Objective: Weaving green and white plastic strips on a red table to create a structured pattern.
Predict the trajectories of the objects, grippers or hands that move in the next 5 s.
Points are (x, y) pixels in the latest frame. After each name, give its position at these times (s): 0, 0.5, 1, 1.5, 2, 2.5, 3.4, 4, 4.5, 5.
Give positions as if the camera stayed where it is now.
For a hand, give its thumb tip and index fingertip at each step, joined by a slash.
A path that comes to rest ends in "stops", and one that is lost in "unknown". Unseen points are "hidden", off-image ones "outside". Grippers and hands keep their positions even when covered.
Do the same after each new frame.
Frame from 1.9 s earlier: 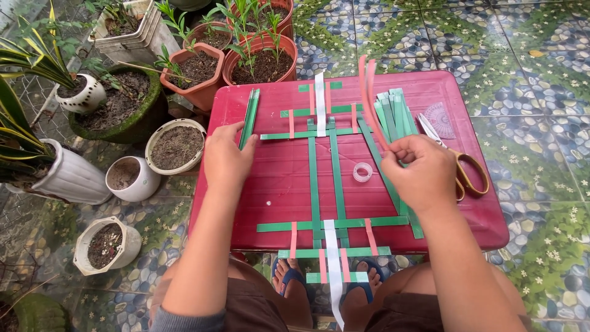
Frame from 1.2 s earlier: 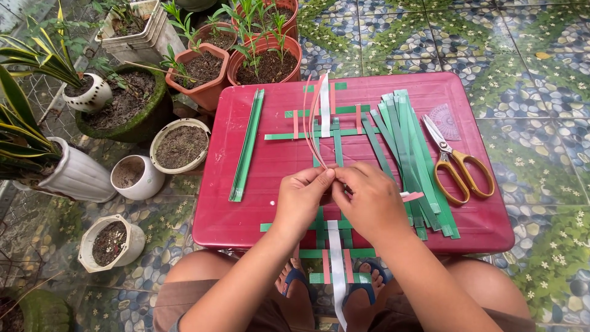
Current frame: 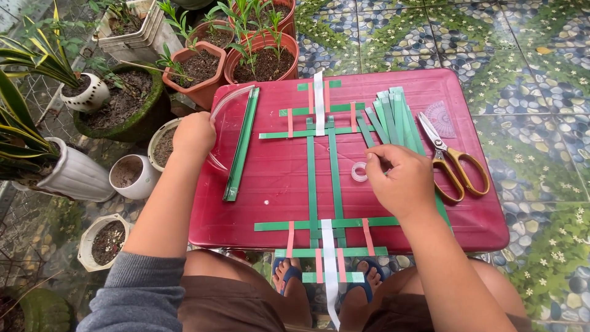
bunch of pink and white plastic strips: (210, 124) (245, 90) (304, 79) (306, 92) (306, 95) (297, 97) stops
large bundle of green plastic strips: (404, 140) (404, 140) (404, 140) (405, 140) (402, 144) (405, 148) (407, 154) (387, 150) (375, 147) (397, 129)
left hand: (213, 121)/(212, 126) (242, 94)/(240, 97) (305, 80)/(308, 80) (303, 85)/(310, 81) (300, 98)/(306, 93) (298, 117)/(301, 108) (292, 130)/(294, 120) (273, 153)/(281, 147) (283, 163)/(292, 158) (294, 173)/(302, 169)
right hand: (372, 155)/(368, 155) (370, 155)/(366, 156) (371, 152)/(367, 153) (393, 153)/(398, 145) (384, 169)/(408, 148) (390, 171)/(411, 150) (400, 177)/(425, 162) (399, 178)/(424, 165) (392, 176)/(415, 167) (415, 148)/(415, 151)

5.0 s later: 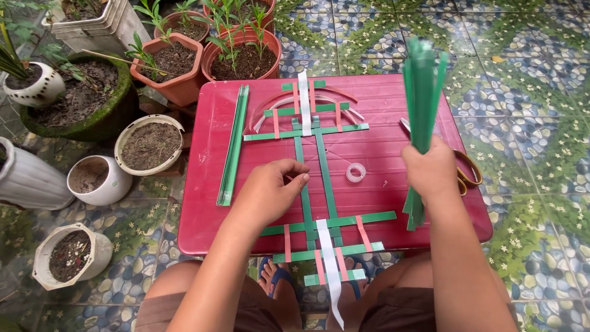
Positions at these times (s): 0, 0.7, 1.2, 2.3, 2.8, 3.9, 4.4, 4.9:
large bundle of green plastic strips: (421, 134) (425, 122) (389, 158) (391, 153) (394, 155) (430, 146) (524, 122) (509, 120)
left hand: (303, 177)/(308, 173) (304, 169)/(309, 165) (357, 193)/(344, 135) (394, 152)/(395, 120) (408, 153)/(404, 72) (405, 206)/(378, 152) (312, 271)/(344, 247) (310, 253)/(331, 224)
right hand: (413, 150)/(412, 153) (396, 130)/(394, 146) (341, 172)/(353, 192) (336, 174)/(345, 188) (338, 176)/(346, 185) (381, 151)/(386, 179) (455, 125)/(461, 157) (447, 123)/(453, 151)

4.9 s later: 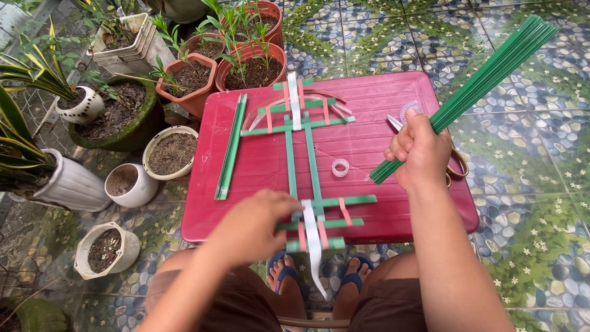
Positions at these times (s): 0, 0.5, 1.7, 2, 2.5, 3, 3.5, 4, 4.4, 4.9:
bunch of pink and white plastic strips: (281, 102) (288, 101) (237, 114) (258, 146) stops
large bundle of green plastic strips: (456, 106) (458, 102) (452, 103) (449, 105) (408, 110) (336, 154) (374, 117) (385, 114) (378, 118) (371, 120)
left hand: (281, 235)/(303, 209) (273, 109)/(259, 94) (229, 163)/(224, 169) (252, 183)/(243, 186) (299, 148)/(299, 145) (307, 168)/(302, 125) (383, 95)/(389, 39) (405, 83)/(423, 49) (405, 91)/(412, 69) (404, 87)/(416, 48)
right hand: (409, 113)/(416, 140) (409, 114)/(415, 138) (406, 110)/(413, 134) (403, 113)/(412, 135) (365, 124)/(369, 145) (308, 163)/(322, 181) (349, 132)/(360, 147) (342, 136)/(361, 151) (340, 137)/(355, 153) (335, 145)/(349, 158)

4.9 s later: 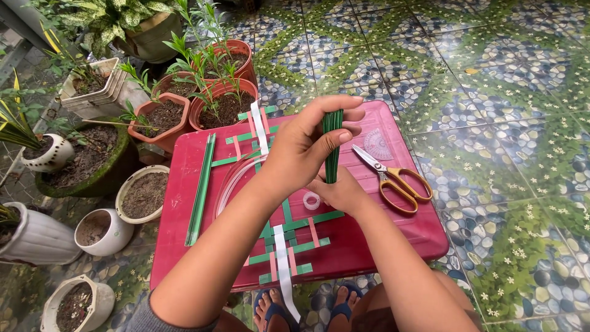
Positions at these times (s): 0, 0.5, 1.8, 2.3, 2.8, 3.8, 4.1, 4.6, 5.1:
large bundle of green plastic strips: (332, 159) (329, 156) (333, 146) (326, 142) (303, 141) (232, 222) (225, 234) (215, 245) (224, 249)
left hand: (352, 133)/(357, 97) (346, 120)/(347, 94) (347, 112)/(353, 91) (339, 107)/(317, 53) (297, 84)/(311, 81) (154, 192)/(181, 188) (145, 192)/(166, 194) (138, 200)/(156, 204) (146, 208)/(161, 212)
right hand: (304, 181)/(319, 193) (309, 187)/(322, 178) (313, 165)/(325, 179) (311, 164)/(330, 180) (306, 185)/(324, 207) (274, 272)/(291, 289) (266, 280)/(283, 299) (246, 320)/(269, 326) (255, 317)/(273, 329)

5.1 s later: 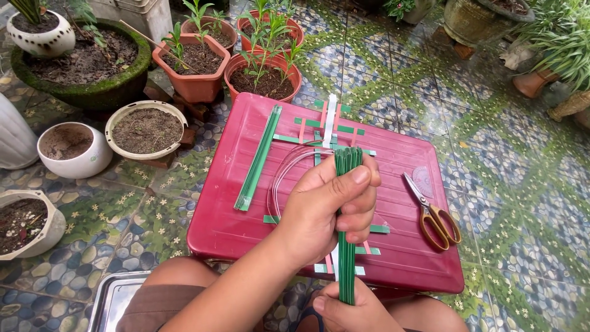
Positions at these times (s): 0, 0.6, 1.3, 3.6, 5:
large bundle of green plastic strips: (347, 231) (347, 236) (346, 241) (388, 289) (303, 203)
left hand: (365, 173)/(373, 182) (367, 172)/(375, 183) (367, 168)/(372, 175) (445, 292)/(447, 302) (386, 212)/(343, 232)
right hand: (312, 300)/(332, 317) (314, 311)/(330, 327) (326, 308)/(308, 301) (377, 313)/(385, 277) (328, 222)/(342, 236)

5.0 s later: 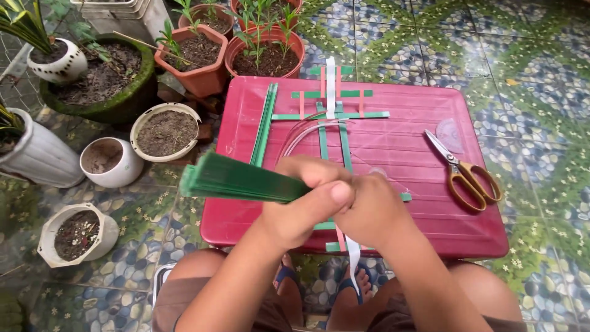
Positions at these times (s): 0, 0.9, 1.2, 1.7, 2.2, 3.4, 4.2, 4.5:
large bundle of green plastic strips: (286, 188) (394, 272) (363, 249) (353, 260) (343, 248) (336, 201) (320, 196) (330, 189)
left hand: (357, 188)/(317, 216) (427, 242)/(384, 253) (405, 226)/(377, 239) (413, 243)/(376, 256) (405, 226)/(379, 242) (355, 198)/(329, 229) (299, 164)/(285, 206) (273, 149)/(282, 193)
right hand: (326, 201)/(345, 214) (342, 200)/(352, 210) (348, 211)/(355, 216) (339, 201)/(351, 215) (354, 209)/(357, 214) (352, 210)/(345, 212) (347, 204)/(355, 213) (346, 177)/(368, 185)

